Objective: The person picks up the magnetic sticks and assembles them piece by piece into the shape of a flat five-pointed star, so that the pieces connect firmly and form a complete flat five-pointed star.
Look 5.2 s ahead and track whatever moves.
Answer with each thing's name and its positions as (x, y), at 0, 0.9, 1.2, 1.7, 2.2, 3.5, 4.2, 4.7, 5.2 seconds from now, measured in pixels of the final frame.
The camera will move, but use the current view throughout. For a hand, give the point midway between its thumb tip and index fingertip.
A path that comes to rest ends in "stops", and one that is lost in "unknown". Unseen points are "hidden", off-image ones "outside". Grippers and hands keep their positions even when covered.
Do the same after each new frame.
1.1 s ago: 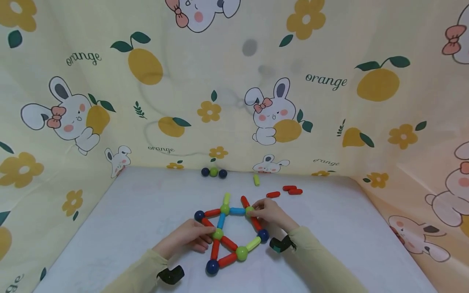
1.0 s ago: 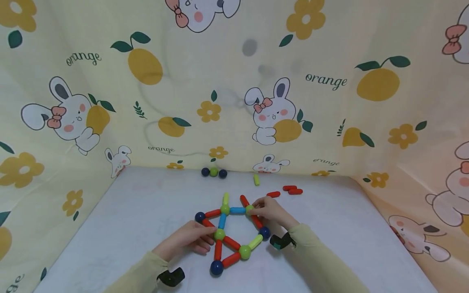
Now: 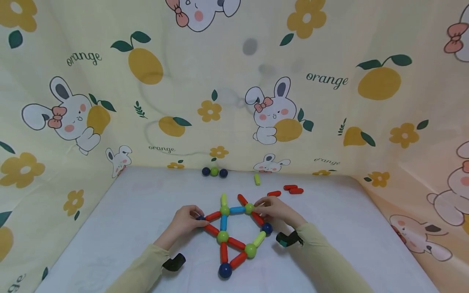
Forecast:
magnetic stick star assembly: (234, 231) (244, 234) stops
dark blue magnetic ball: (206, 172) (206, 172) (206, 172) (206, 172) (206, 172) (216, 200) (222, 199) stops
left hand: (209, 219) (215, 233) (218, 219) (210, 176) (213, 172) (221, 199) (227, 197) stops
right hand: (259, 208) (273, 214) (275, 214) (274, 215) (274, 214) (275, 215) (274, 214) (253, 196) (241, 199)

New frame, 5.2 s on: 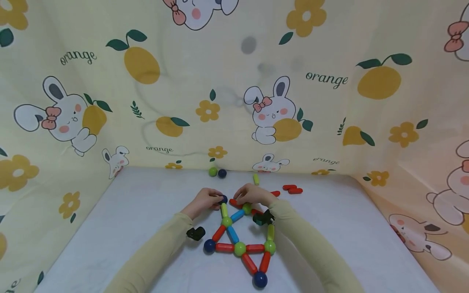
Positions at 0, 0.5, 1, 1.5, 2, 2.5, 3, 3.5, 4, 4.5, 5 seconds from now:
magnetic stick star assembly: (245, 236) (244, 236) (245, 236) (245, 235) (242, 233) (232, 228) (227, 224) stops
dark blue magnetic ball: (224, 199) (225, 199) (225, 199) (225, 199) (229, 196) (240, 191) (244, 191) stops
red magnetic stick: (295, 191) (295, 191) (295, 191) (295, 191) (295, 191) (295, 191) (295, 191) (294, 194) (274, 211) (263, 214) (263, 214)
left hand: (227, 196) (229, 197) (227, 199) (221, 231) (216, 233) (207, 207) (207, 199) stops
right hand: (240, 200) (239, 201) (244, 200) (250, 202) (253, 203) (262, 204) (296, 190) (298, 194) (277, 209) (266, 212) (273, 198)

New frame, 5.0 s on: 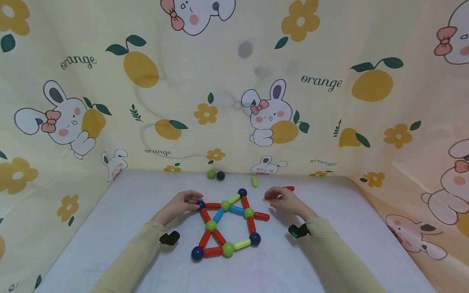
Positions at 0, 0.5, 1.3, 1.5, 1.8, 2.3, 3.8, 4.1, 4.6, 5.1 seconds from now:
magnetic stick star assembly: (226, 225) (226, 225) (226, 225) (226, 225) (226, 225) (226, 225) (227, 226) (228, 225) (234, 226) (240, 226)
dark blue magnetic ball: (243, 192) (243, 192) (243, 192) (243, 192) (243, 192) (243, 192) (242, 193) (238, 191) (216, 193) (204, 212)
red magnetic stick: (262, 216) (262, 216) (262, 216) (262, 216) (262, 216) (262, 216) (261, 216) (259, 213) (246, 196) (229, 195)
red magnetic stick: (271, 195) (270, 189) (276, 199) (276, 205) (271, 222) (265, 230) (265, 231) (265, 227) (258, 202) (243, 194)
left hand: (205, 201) (205, 201) (205, 200) (205, 200) (205, 201) (205, 202) (207, 198) (204, 200) (206, 219) (223, 237)
right hand: (271, 199) (271, 191) (276, 199) (277, 206) (273, 222) (268, 230) (265, 243) (265, 237) (270, 212) (266, 199)

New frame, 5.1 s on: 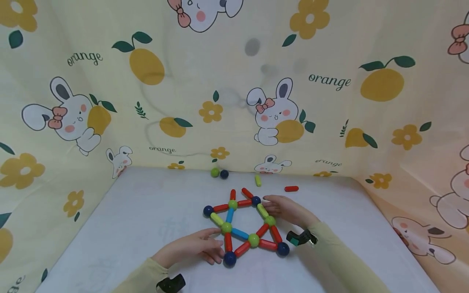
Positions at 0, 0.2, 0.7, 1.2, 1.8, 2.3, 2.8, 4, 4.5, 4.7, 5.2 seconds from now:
green magnetic ball: (215, 173) (215, 173) (215, 173) (215, 173) (218, 176) (218, 182) (227, 187) (226, 189) (227, 188) stops
red magnetic stick: (248, 194) (247, 194) (244, 194) (244, 194) (244, 194) (244, 194) (244, 194) (244, 194) (239, 196) stops
left hand: (226, 236) (228, 237) (221, 193) (220, 177) (223, 177) (226, 182) (234, 187) stops
right hand: (270, 199) (274, 206) (275, 215) (270, 215) (266, 216) (265, 217) (264, 217) (260, 195) (246, 194) stops

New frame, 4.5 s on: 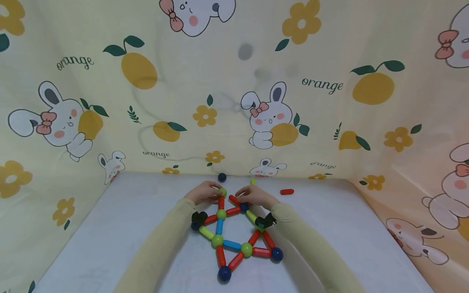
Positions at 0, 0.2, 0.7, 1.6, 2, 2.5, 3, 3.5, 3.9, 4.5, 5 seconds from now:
magnetic stick star assembly: (236, 235) (236, 235) (236, 235) (236, 234) (236, 234) (223, 227) (217, 225) stops
dark blue magnetic ball: (196, 226) (196, 226) (196, 226) (196, 226) (196, 226) (187, 214) (182, 209) stops
red magnetic stick: (221, 203) (221, 203) (221, 203) (221, 203) (223, 205) (216, 200) (212, 198) stops
red magnetic stick: (234, 200) (234, 200) (234, 201) (235, 201) (234, 201) (228, 198) (223, 196) stops
red magnetic stick: (287, 192) (287, 192) (287, 192) (287, 192) (287, 192) (286, 192) (287, 191) (282, 194) (266, 198) (244, 204) (243, 204)
left hand: (227, 191) (228, 191) (230, 190) (209, 216) (205, 220) (194, 210) (188, 205) stops
right hand: (241, 198) (240, 198) (240, 198) (249, 201) (256, 200) (290, 189) (291, 190) (283, 194) (267, 197) (246, 204) (250, 192)

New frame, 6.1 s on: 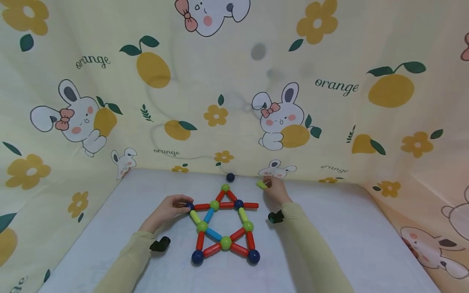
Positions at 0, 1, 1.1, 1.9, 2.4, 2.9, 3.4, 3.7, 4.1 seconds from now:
magnetic stick star assembly: (225, 225) (225, 225) (225, 225) (225, 225) (225, 225) (226, 224) (234, 227) (241, 227) (247, 230)
dark blue magnetic ball: (191, 207) (191, 207) (191, 207) (191, 207) (191, 207) (189, 209) (196, 243) (215, 265) (235, 276)
green magnetic ball: (226, 188) (226, 188) (226, 188) (226, 188) (226, 188) (225, 188) (207, 199) (203, 216) (204, 230)
red magnetic stick: (220, 197) (220, 197) (220, 197) (220, 197) (220, 197) (219, 197) (211, 209) (212, 224) (217, 236)
red magnetic stick: (232, 196) (232, 196) (232, 196) (232, 196) (232, 196) (231, 196) (219, 201) (216, 212) (216, 223)
red magnetic stick: (251, 205) (251, 205) (251, 205) (251, 205) (251, 205) (251, 205) (240, 197) (233, 198) (229, 204)
light green magnetic stick: (262, 186) (271, 206) (269, 211) (259, 219) (258, 219) (258, 220) (255, 203) (248, 199) (244, 201)
left hand: (196, 204) (196, 204) (196, 204) (196, 204) (196, 203) (195, 202) (203, 233) (219, 256) (232, 265)
right hand: (270, 185) (275, 206) (274, 211) (263, 218) (269, 218) (258, 252) (280, 227) (282, 212) (279, 205)

